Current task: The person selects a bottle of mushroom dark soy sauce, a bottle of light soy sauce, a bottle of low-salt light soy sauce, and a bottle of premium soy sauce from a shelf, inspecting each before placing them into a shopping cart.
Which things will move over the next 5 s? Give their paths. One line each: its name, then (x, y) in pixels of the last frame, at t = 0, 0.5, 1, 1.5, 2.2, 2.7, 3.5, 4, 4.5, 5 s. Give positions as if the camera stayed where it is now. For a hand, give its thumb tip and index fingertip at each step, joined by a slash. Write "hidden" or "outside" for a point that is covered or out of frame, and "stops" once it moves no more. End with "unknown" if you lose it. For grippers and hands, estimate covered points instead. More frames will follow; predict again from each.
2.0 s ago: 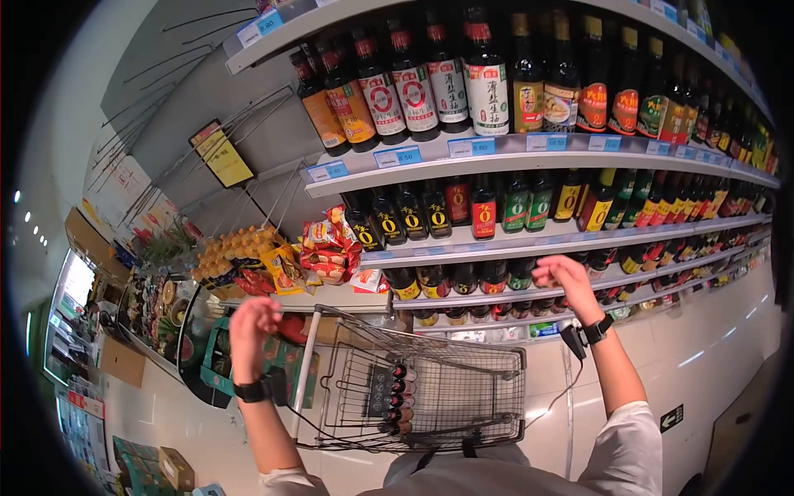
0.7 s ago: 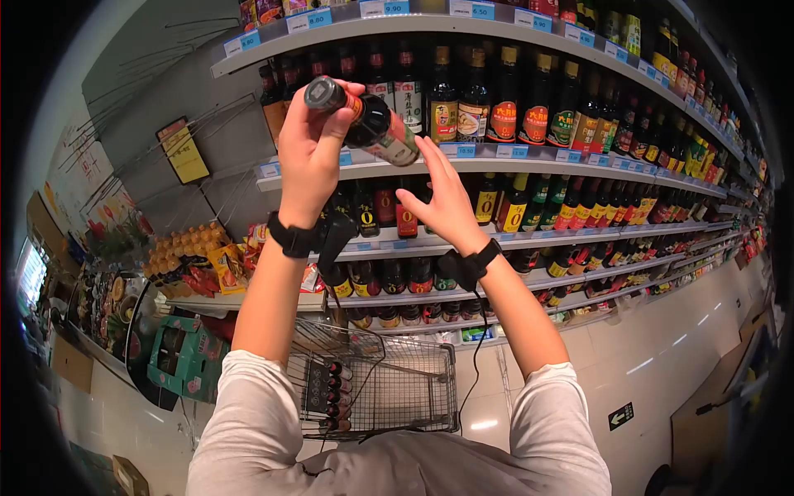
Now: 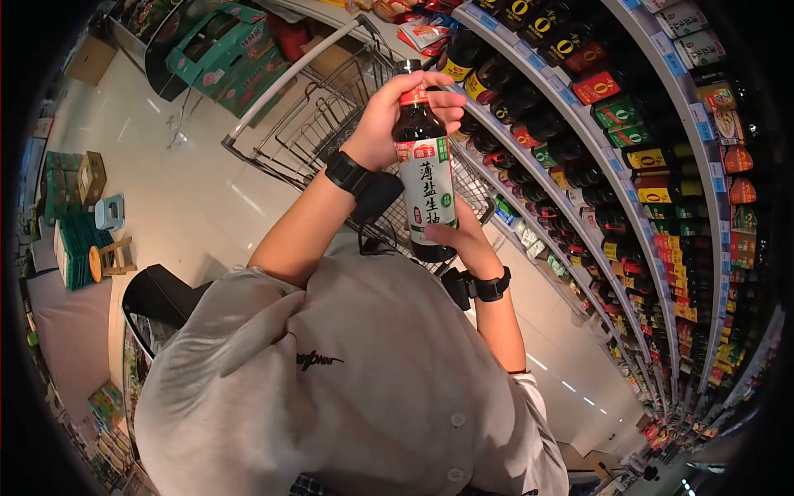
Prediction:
white-label low-salt soy sauce bottle: (424, 171) (429, 167) (427, 148) (416, 149) (409, 150) (400, 154) (298, 126) (278, 129) (255, 126) (242, 132)
left hand: (410, 72)/(447, 80) (428, 69)/(437, 90) (433, 45)/(442, 67) (409, 43)/(429, 68) (391, 51)/(402, 71) (368, 52)/(387, 70) (224, 58)/(237, 65) (208, 62)/(226, 58) (181, 70)/(201, 54) (172, 74)/(186, 64)
right hand: (426, 234)/(420, 191) (435, 238)/(429, 186) (433, 234)/(456, 171) (424, 241)/(447, 172) (428, 249)/(452, 173) (423, 245)/(446, 172) (284, 185)/(306, 123) (252, 172)/(277, 138) (234, 192)/(252, 120) (224, 170)/(241, 137)

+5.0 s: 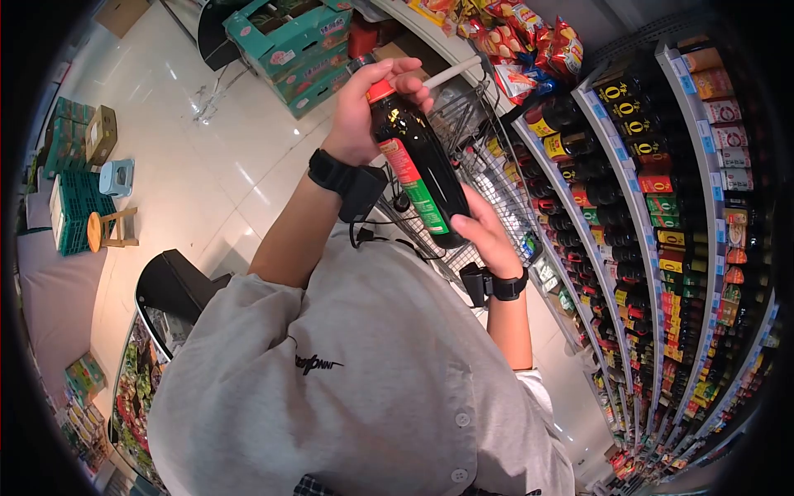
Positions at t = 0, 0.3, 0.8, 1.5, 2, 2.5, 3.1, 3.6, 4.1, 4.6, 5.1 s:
white-label low-salt soy sauce bottle: (414, 161) (418, 155) (432, 173) (438, 175) (445, 180) (430, 166) (438, 165) (436, 157) (435, 174) (479, 151) (468, 147)
left hand: (379, 61)/(412, 63) (395, 66)/(422, 72) (413, 77)/(449, 71) (414, 78)/(457, 68) (417, 79)/(462, 82) (398, 82)/(434, 71) (402, 83)/(433, 71) (403, 80)/(417, 83) (423, 119)/(425, 117) (515, 149)/(514, 140) (495, 153)/(494, 144)
right hand: (450, 221)/(442, 178) (426, 221)/(445, 172) (468, 224)/(437, 210) (452, 246)/(455, 192) (496, 235)/(445, 216) (449, 230)/(462, 177) (489, 196)/(448, 191) (486, 193)/(460, 183) (484, 222)/(490, 196) (499, 177)/(500, 172) (482, 161)/(484, 159)

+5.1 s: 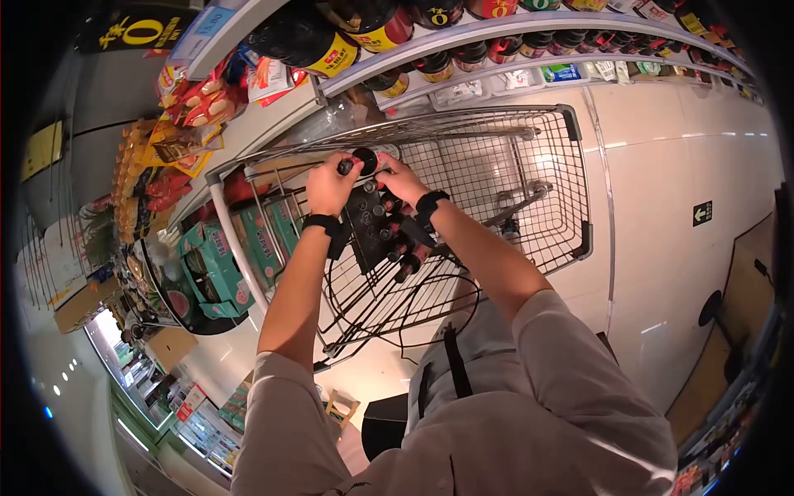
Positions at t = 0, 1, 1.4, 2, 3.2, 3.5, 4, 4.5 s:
white-label low-salt soy sauce bottle: (361, 162) (379, 158) (378, 158) (378, 158) (378, 158) (378, 158) hidden hidden
gold-label, gold-capped soy sauce bottle: hidden hidden hidden hidden hidden hidden (400, 432) (350, 433)
left hand: (360, 163)/(348, 156) (373, 162)/(361, 149) (254, 265)/(251, 244) unknown
right hand: (376, 173)/(380, 152) (414, 200)/(408, 194) (441, 325)/(440, 308) unknown

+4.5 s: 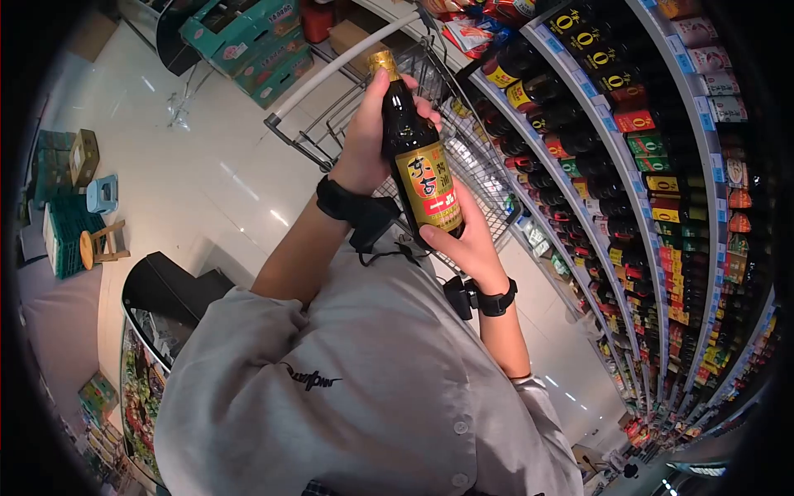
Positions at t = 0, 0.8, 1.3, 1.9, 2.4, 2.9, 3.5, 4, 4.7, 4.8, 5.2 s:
gold-label, gold-capped soy sauce bottle: (417, 155) (412, 174) (411, 160) (411, 163) (416, 168) (424, 174) (420, 178) (437, 198) (471, 208) (475, 204) (520, 218)
left hand: (384, 72)/(414, 85) (376, 84)/(405, 87) (395, 82)/(401, 95) (400, 85)/(403, 105) (403, 89)/(415, 100) (402, 84)/(416, 105) (402, 90)/(414, 105) (421, 108)/(435, 118) (471, 122)/(475, 133) (485, 124)/(485, 136) (533, 140)/(528, 154)
right hand: (420, 231)/(436, 171) (440, 244)/(437, 183) (423, 236)/(444, 175) (415, 240)/(434, 183) (420, 242)/(441, 191) (436, 245)/(445, 190) (428, 254)/(442, 194) (458, 270)/(438, 223) (502, 254)/(475, 230) (498, 252)/(485, 224) (552, 252)/(519, 251)

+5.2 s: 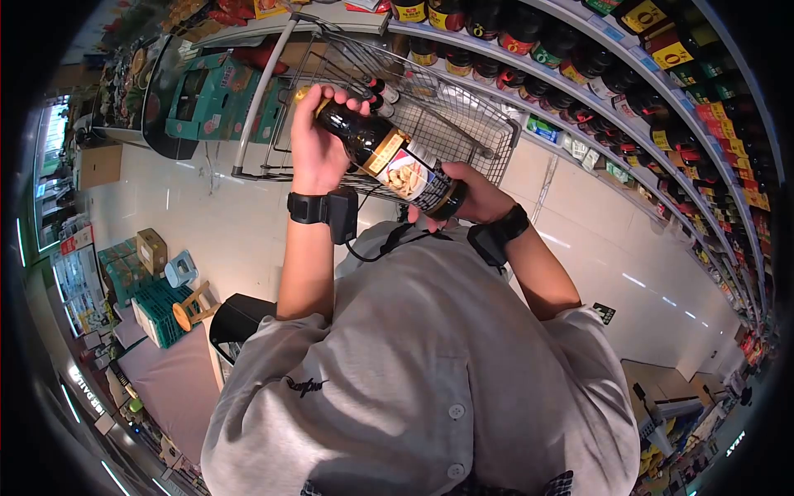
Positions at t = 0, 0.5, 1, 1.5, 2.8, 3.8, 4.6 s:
gold-label, gold-capped soy sauce bottle: (385, 155) (376, 139) (386, 135) (375, 158) (366, 170) stops
left hand: (319, 85)/(329, 98) (307, 102)/(321, 89) (371, 139)/(367, 128) (375, 164)/(374, 158) (361, 147)/(358, 148) unknown
right hand: (445, 172)/(409, 189) (428, 157)/(409, 136) (406, 132)/(413, 131) (372, 160)/(372, 167) (414, 203)/(414, 206) unknown

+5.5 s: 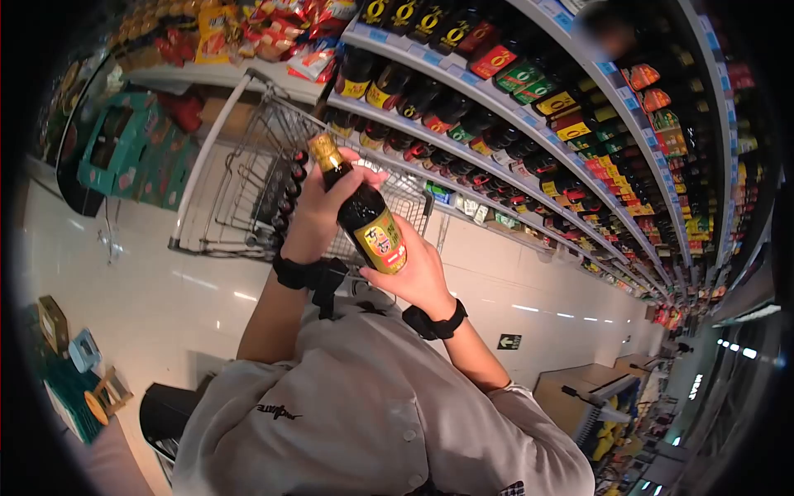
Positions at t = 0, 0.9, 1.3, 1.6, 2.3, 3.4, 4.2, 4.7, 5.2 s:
gold-label, gold-capped soy sauce bottle: (363, 213) (446, 288) (492, 294) (491, 290) (497, 284) (473, 286) (479, 290) (463, 291) (457, 295)
left hand: (358, 172)/(357, 160) (413, 232)/(419, 224) (478, 264)/(488, 233) (473, 258)/(481, 235) (469, 247)/(477, 232) (419, 213)/(424, 232) (478, 231)/(469, 241) (462, 225)/(454, 234) (424, 239)/(427, 254)
right hand: (368, 272)/(392, 215) (454, 327)/(436, 266) (474, 322)/(469, 259) (475, 318)/(474, 258) (477, 306)/(492, 252) (475, 318)/(476, 259) (467, 299)/(446, 272) (461, 292)/(434, 284) (470, 288)/(430, 280)

